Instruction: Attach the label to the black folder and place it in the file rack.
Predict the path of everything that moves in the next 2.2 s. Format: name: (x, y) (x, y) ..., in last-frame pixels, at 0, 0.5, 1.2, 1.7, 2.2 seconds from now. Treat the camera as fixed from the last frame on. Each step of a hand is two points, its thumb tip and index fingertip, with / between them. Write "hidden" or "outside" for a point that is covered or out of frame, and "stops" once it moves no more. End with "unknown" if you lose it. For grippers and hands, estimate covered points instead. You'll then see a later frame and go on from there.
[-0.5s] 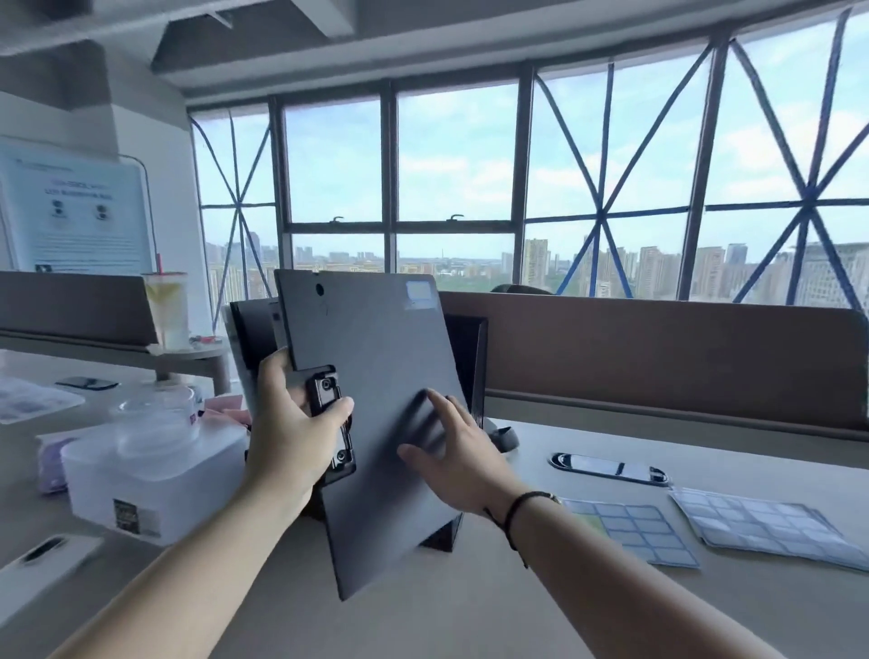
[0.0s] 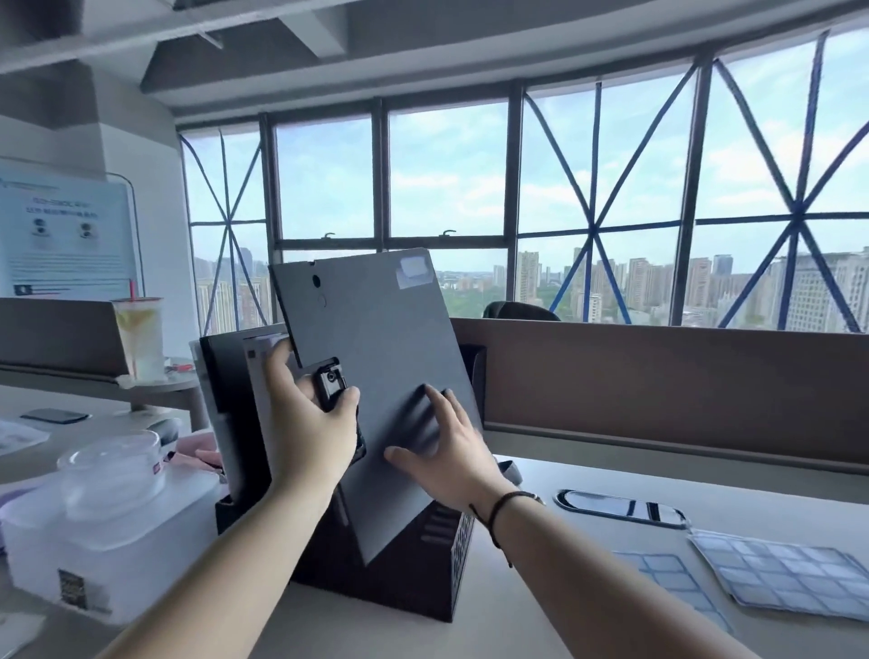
black folder with clip: (377, 391) (369, 361) (408, 372) (416, 398) (413, 416)
left hand: (355, 388)/(302, 337) (351, 379)/(289, 317) (397, 382)/(347, 325) (403, 411)/(362, 360) (406, 451)/(350, 386)
right hand: (385, 451)/(426, 381) (371, 440)/(418, 355) (392, 451)/(426, 373) (402, 469)/(430, 400) (401, 501)/(426, 442)

